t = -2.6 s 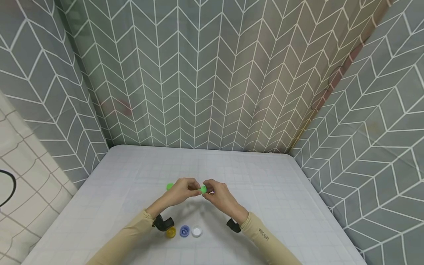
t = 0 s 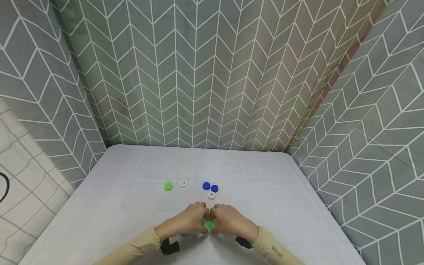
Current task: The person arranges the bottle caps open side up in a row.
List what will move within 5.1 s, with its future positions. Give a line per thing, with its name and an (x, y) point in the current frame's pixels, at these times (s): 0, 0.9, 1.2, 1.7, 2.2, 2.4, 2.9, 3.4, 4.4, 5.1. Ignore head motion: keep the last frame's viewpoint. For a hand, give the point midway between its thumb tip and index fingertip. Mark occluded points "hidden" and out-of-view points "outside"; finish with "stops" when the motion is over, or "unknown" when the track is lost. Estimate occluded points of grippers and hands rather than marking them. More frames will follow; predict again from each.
left hand: (206, 232) (208, 234) (209, 231) (208, 217) (207, 204) (207, 201) (207, 196) (210, 194) (208, 199) (209, 198)
right hand: (210, 230) (210, 233) (209, 230) (208, 216) (213, 203) (215, 200) (217, 197) (216, 197) (212, 200) (212, 198)

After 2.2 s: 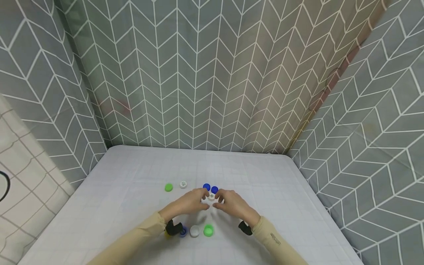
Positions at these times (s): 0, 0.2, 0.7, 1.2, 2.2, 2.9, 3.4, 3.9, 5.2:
left hand: (207, 205) (207, 202) (207, 197) (210, 196) (208, 201) (209, 199) (211, 199) stops

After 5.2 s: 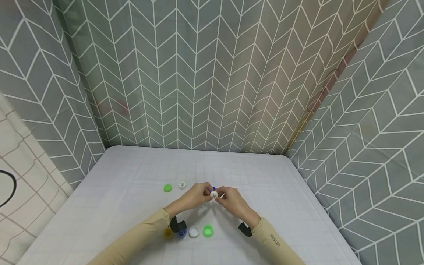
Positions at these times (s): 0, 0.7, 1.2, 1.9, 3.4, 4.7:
white bottle cap with printed mark: (214, 194) (214, 194) (212, 194) (212, 195) (219, 218) (222, 229)
left hand: (211, 198) (211, 197) (210, 199) (210, 200) (218, 224) (220, 235)
right hand: (214, 198) (214, 196) (212, 197) (212, 198) (221, 223) (221, 233)

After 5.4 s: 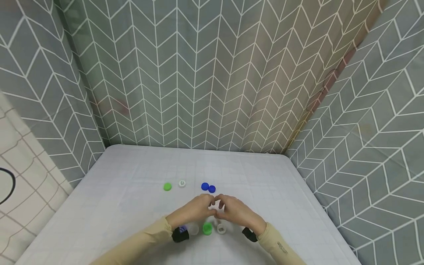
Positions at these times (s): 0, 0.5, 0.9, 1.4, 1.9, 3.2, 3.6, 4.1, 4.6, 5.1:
left hand: (214, 212) (209, 201) (206, 197) (206, 195) (207, 195) (209, 196) (211, 195) (213, 198) stops
right hand: (214, 211) (214, 197) (213, 193) (211, 193) (211, 194) (211, 195) (213, 194) (214, 196) stops

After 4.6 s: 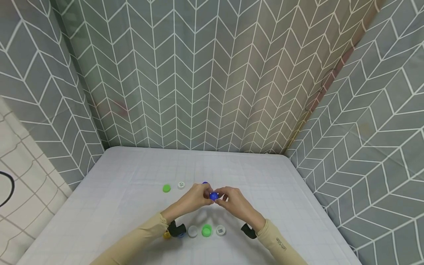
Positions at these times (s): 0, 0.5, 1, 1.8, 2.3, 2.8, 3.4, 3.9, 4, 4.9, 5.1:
dark blue bottle cap: (214, 196) (216, 195) (217, 191) (220, 191) (216, 193) (216, 196) (221, 196) (228, 203) (229, 206) (233, 228) (233, 228)
left hand: (212, 201) (214, 200) (215, 195) (216, 195) (215, 196) (215, 200) (218, 200) (226, 208) (227, 211) (230, 233) (230, 233)
right hand: (213, 200) (214, 198) (216, 195) (218, 195) (216, 196) (216, 199) (220, 199) (228, 207) (229, 210) (234, 233) (234, 234)

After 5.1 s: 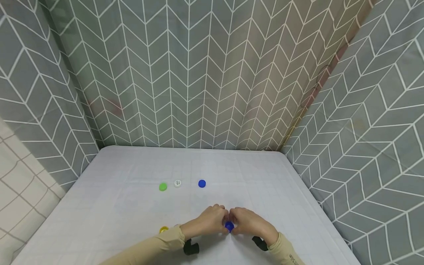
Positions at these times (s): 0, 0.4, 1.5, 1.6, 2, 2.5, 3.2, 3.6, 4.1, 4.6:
left hand: (227, 231) (228, 229) (213, 206) (211, 204) (200, 193) (191, 185) (193, 189) (196, 191) stops
right hand: (231, 232) (227, 230) (211, 207) (208, 206) (202, 193) (200, 186) (200, 188) stops

